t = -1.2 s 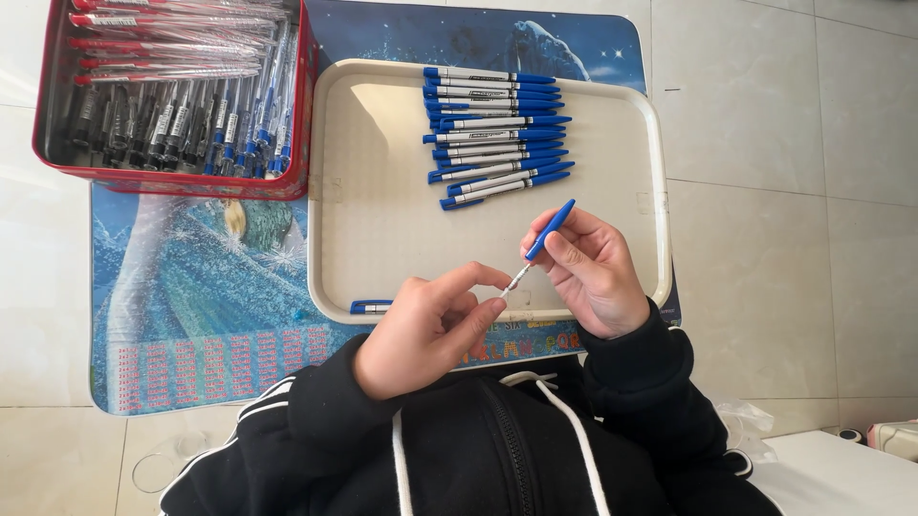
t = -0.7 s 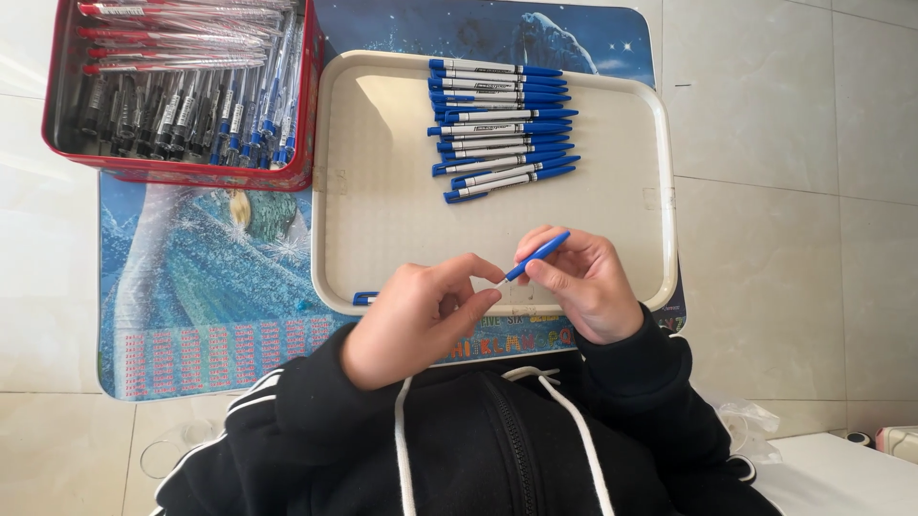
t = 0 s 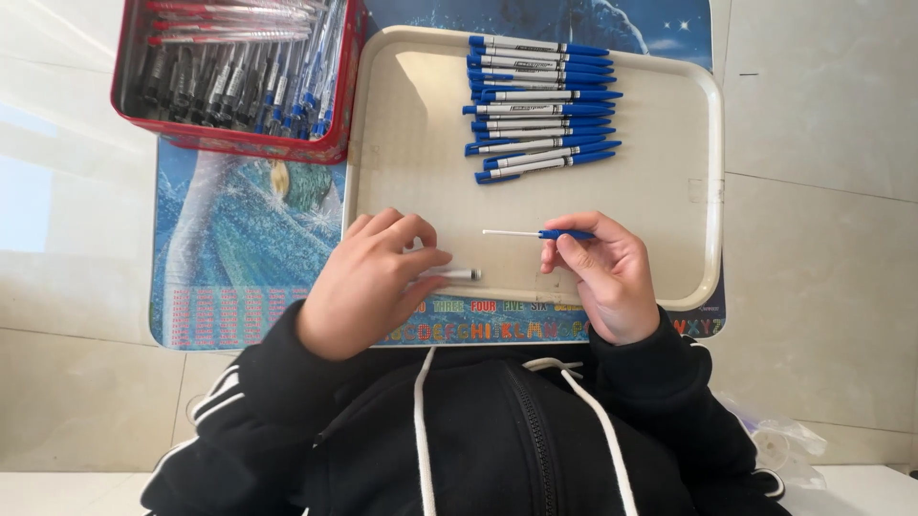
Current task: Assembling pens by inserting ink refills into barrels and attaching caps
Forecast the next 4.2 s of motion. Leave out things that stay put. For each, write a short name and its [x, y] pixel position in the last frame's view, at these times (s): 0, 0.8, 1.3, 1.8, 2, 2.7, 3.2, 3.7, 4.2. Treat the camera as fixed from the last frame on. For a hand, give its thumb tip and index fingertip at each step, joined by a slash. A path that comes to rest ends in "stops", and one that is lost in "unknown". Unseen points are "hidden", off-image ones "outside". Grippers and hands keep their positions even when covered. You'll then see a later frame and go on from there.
blue pen grip section with ink refill: [556, 234] [547, 236] [539, 253] [548, 253] [546, 255] [544, 254] [549, 262] [614, 218] [602, 192]
white pen barrel with blue clip: [435, 272] [438, 217] [474, 244] [479, 247] [478, 248] [472, 248] [483, 254] [539, 184] [540, 142]
left hand: [439, 277]/[440, 268] [431, 220]/[436, 216] [472, 244]/[472, 244] [481, 249]/[486, 246] [482, 250]/[487, 247] [477, 249]/[485, 245] [486, 258]/[487, 255] [430, 111]/[596, 183] [440, 101]/[547, 140]
right hand: [561, 239]/[547, 226] [545, 241]/[537, 227] [523, 261]/[515, 242] [551, 249]/[545, 246] [552, 239]/[534, 255] [530, 257]/[526, 253] [535, 258]/[525, 260] [595, 223]/[583, 214] [582, 199]/[580, 180]

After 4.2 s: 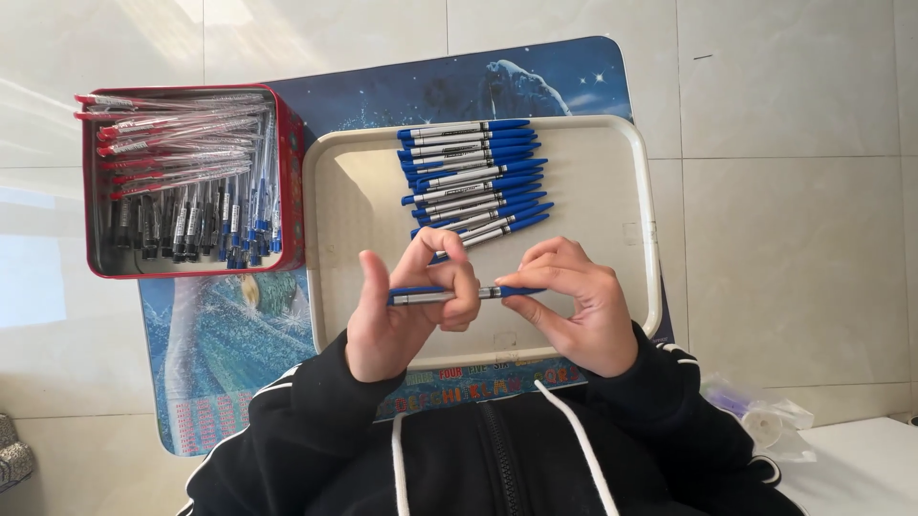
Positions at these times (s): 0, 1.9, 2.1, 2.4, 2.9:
right hand: [505, 297]/[498, 284] [646, 219]/[636, 218] [540, 225]/[538, 214] [514, 214]/[507, 198] [499, 226]/[489, 227]

